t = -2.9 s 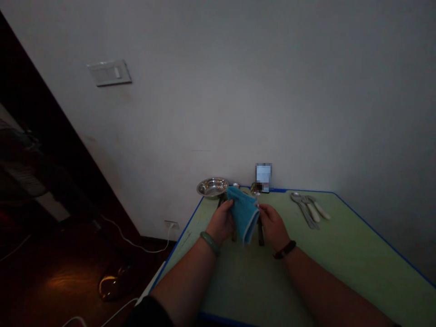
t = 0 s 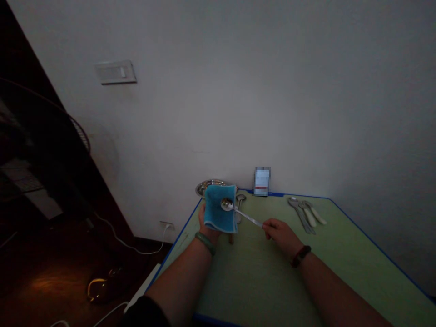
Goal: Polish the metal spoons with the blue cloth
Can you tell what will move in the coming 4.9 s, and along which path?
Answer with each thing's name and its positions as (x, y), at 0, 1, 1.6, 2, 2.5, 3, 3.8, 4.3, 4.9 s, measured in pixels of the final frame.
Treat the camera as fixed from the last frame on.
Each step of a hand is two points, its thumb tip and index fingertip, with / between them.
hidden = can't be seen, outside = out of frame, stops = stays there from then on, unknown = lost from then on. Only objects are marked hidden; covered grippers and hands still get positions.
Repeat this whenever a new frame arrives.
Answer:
long metal spoon: (245, 216) (267, 210) (278, 208) (286, 206) (296, 209) stops
right hand: (265, 225)/(265, 233) (280, 216)/(282, 222) (287, 215)/(288, 217) (294, 214)/(294, 215) (298, 215)/(296, 216) (297, 217)/(297, 217) (294, 218)/(297, 218) (298, 215)/(296, 214) (299, 216)/(301, 215)

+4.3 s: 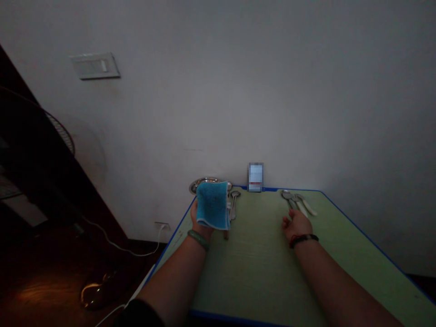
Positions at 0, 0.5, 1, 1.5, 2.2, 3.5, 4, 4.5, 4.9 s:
long metal spoon: (232, 204) (232, 204) (232, 204) (232, 204) (231, 207) (242, 197) (228, 207) (227, 208) (231, 211)
left hand: (202, 197)/(212, 191) (200, 197)/(208, 190) (198, 199)/(205, 190) (196, 198)/(206, 193) (199, 198)/(203, 198) (202, 198)/(209, 194) (205, 198)/(210, 199) (206, 197)/(214, 194) (211, 197)/(215, 195)
right hand: (290, 209)/(289, 208) (291, 210)/(293, 209) (281, 208)/(289, 201) (238, 216)/(238, 219) (229, 215)/(234, 217) (249, 207)/(249, 212) (238, 222)/(238, 226) (241, 217)/(240, 220) (247, 221)/(242, 219)

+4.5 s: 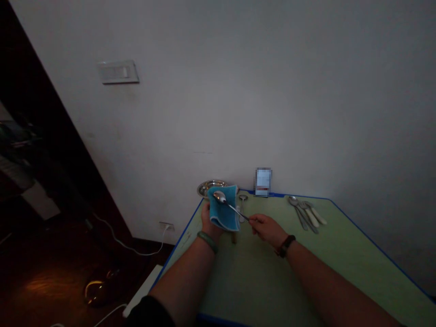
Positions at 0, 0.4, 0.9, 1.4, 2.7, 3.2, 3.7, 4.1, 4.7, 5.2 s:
long metal spoon: (237, 212) (241, 215) (242, 215) (243, 217) (239, 218) (240, 219) (239, 224) (241, 219) (241, 215) (246, 219)
right hand: (249, 221)/(248, 224) (255, 226)/(250, 224) (254, 226)/(249, 225) (254, 227)/(250, 228) (267, 196)/(266, 185) (265, 195)/(265, 185) (252, 219)/(247, 229) (254, 227)/(249, 232) stops

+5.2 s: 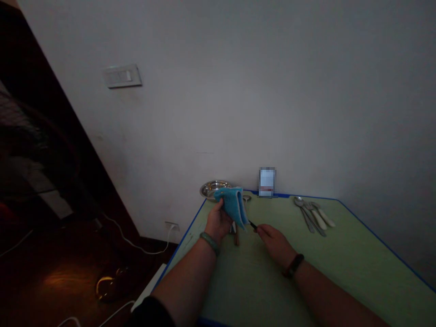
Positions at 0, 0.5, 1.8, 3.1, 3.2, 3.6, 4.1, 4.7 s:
blue cloth: (232, 204) (223, 211) (227, 213) (239, 218) stops
long metal spoon: (247, 221) (242, 215) (242, 216) (258, 216) (259, 217) (257, 221) stops
left hand: (225, 199)/(231, 195) (210, 197)/(225, 191) (218, 203)/(226, 198) (227, 201)/(238, 200) (227, 199)/(239, 199) (234, 200)/(240, 199) (232, 201)/(232, 201) (235, 203)/(234, 201)
right hand: (258, 228)/(254, 233) (263, 224)/(258, 219) (259, 229)/(259, 237) (279, 228)/(278, 234) (278, 228)/(275, 233) (272, 234)/(265, 232) (268, 239)/(258, 233) (268, 238)/(259, 234)

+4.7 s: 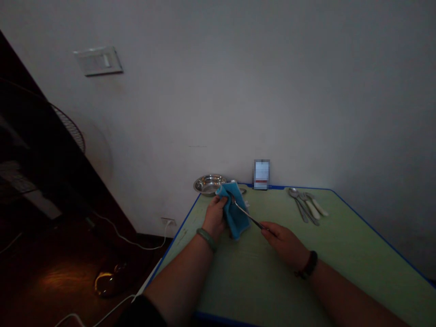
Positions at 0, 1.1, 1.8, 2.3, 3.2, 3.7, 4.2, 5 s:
long metal spoon: (248, 215) (253, 209) (256, 208) (254, 211) (254, 209) (250, 211) stops
left hand: (229, 197)/(228, 195) (235, 202)/(234, 197) (228, 194)/(231, 197) (237, 203)/(235, 199) (239, 206)/(234, 194) (234, 200)/(231, 196) (232, 198)/(229, 195) (234, 202)/(229, 195)
right hand: (262, 230)/(254, 227) (272, 215)/(269, 219) (274, 215)/(272, 221) (274, 215)/(274, 223) (272, 216)/(271, 223) (267, 221)/(263, 223) (265, 225)/(263, 228) (265, 226)/(264, 229)

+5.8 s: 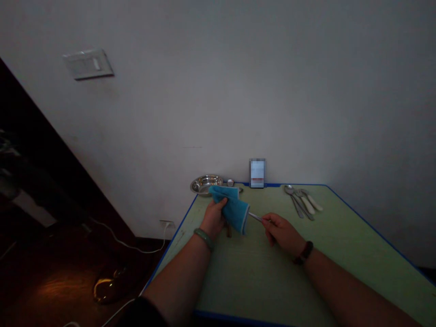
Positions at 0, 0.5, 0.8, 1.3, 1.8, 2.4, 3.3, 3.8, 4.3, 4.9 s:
blue cloth: (232, 208) (232, 207) (233, 204) (231, 208) (234, 208) (234, 210) (236, 208) (233, 206) (235, 206) (232, 199)

